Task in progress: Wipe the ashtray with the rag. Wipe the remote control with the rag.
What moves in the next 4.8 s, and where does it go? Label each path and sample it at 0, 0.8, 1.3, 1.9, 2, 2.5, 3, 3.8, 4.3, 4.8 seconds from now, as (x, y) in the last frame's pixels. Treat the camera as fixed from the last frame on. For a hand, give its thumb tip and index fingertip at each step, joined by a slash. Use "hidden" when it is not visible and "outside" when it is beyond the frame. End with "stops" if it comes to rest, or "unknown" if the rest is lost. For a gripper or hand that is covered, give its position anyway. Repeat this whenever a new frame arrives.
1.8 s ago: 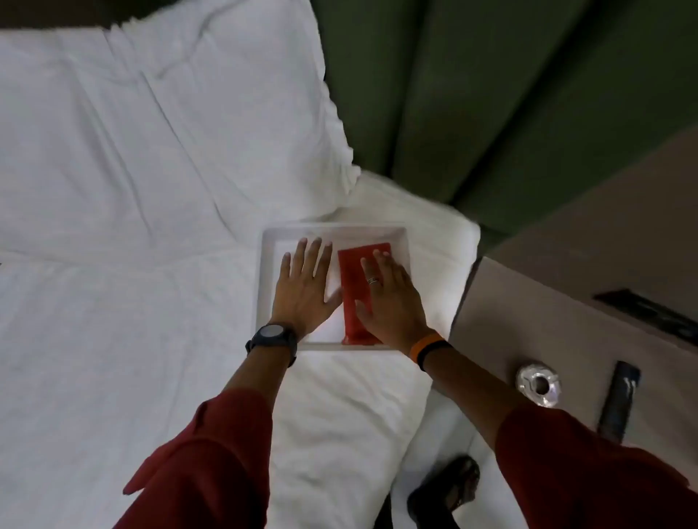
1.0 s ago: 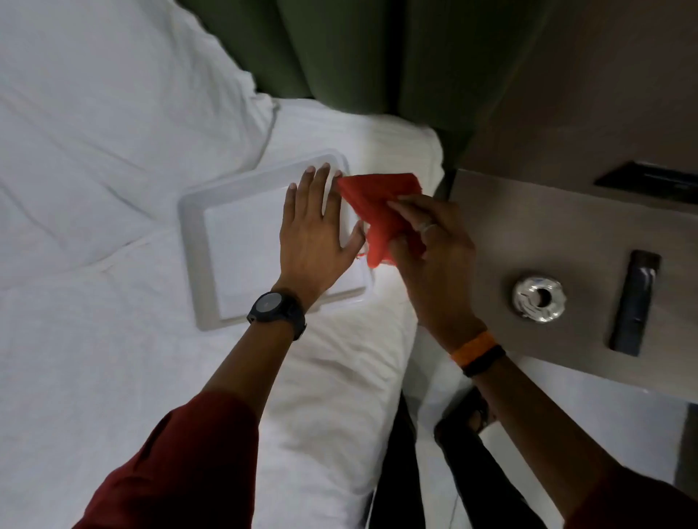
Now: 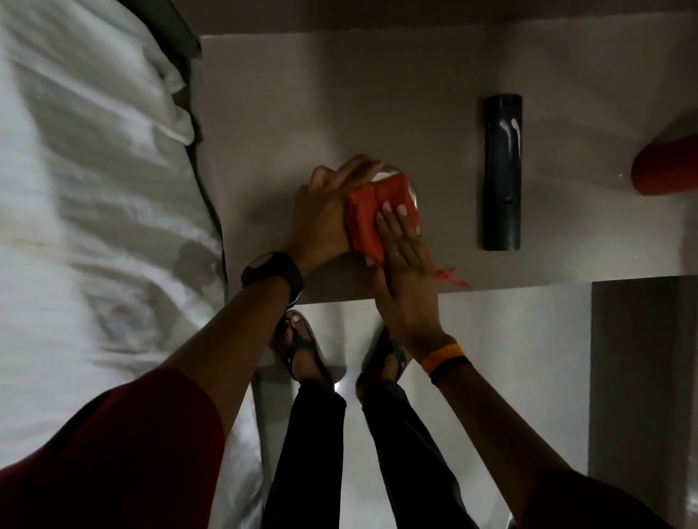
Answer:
red rag: (384, 218) (409, 219) (425, 249) (427, 238) (430, 259) (437, 225) (438, 221) (440, 295) (547, 203) (527, 188)
round metal ashtray: (384, 201) (381, 215) (365, 233) (379, 222) (375, 217) (377, 221) (382, 225) (370, 216) stops
left hand: (370, 224)/(369, 175) (387, 237)/(373, 179) (358, 275)/(333, 216) (384, 249)/(367, 187) (385, 249)/(365, 186) (379, 251)/(373, 184) (387, 260)/(374, 186) (384, 261)/(360, 171) (480, 169)/(483, 177) (497, 149)/(523, 161)
right hand: (376, 251)/(387, 211) (383, 236)/(406, 198) (396, 262)/(420, 224) (391, 239)/(405, 206) (387, 262)/(398, 230) (422, 214)/(419, 188) (401, 224)/(407, 191) (425, 315)/(421, 289) (519, 208)/(533, 179) (532, 195)/(515, 180)

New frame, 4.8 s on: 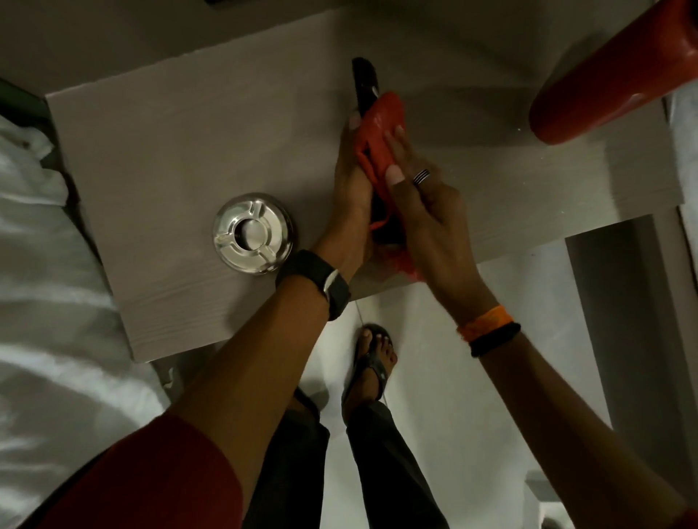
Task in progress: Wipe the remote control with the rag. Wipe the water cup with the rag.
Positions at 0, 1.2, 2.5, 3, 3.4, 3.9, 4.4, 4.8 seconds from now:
red rag: (387, 169) (375, 140) (486, 197) (531, 274) (687, 80) (617, 4) (589, 82) (639, 61)
black remote control: (377, 153) (364, 183) (371, 181) stops
red water bottle with black cap: (622, 72) (622, 72) (622, 72) (622, 72) (563, 78) (531, 22) (507, 75) (548, 33)
left hand: (353, 134)/(389, 140) (339, 165)/(374, 172) (396, 177)/(349, 136) (448, 87)/(396, 36) outside outside (556, 6)/(613, 19) outside
right hand: (391, 176)/(380, 163) (367, 88)/(367, 64) (449, 224)/(429, 190) (556, 249)/(555, 223) outside outside (658, 34)/(614, 39) outside

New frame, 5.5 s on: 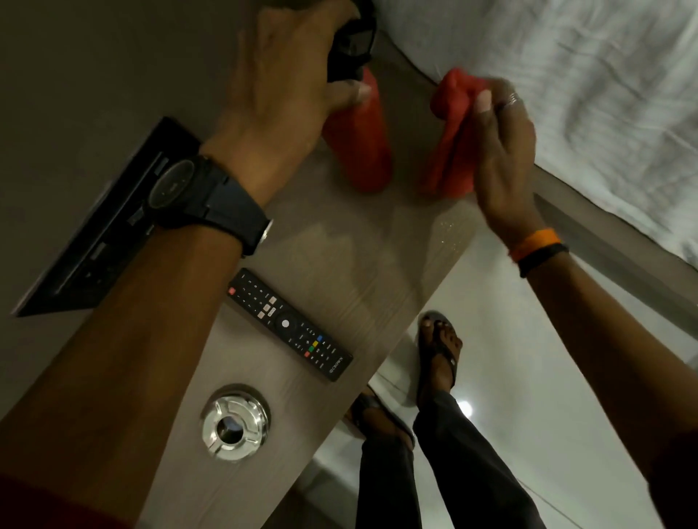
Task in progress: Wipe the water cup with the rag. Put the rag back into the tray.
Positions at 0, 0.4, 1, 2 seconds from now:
red rag: (453, 133) (397, 210) (469, 209) outside
red water bottle with black cap: (354, 115) (367, 115) (381, 110) hidden
left hand: (369, 77)/(346, 16) (363, 97)/(373, 26) (365, 141)/(357, 20) outside
right hand: (468, 114)/(450, 111) (362, 248)/(347, 215) (441, 263)/(414, 231) outside

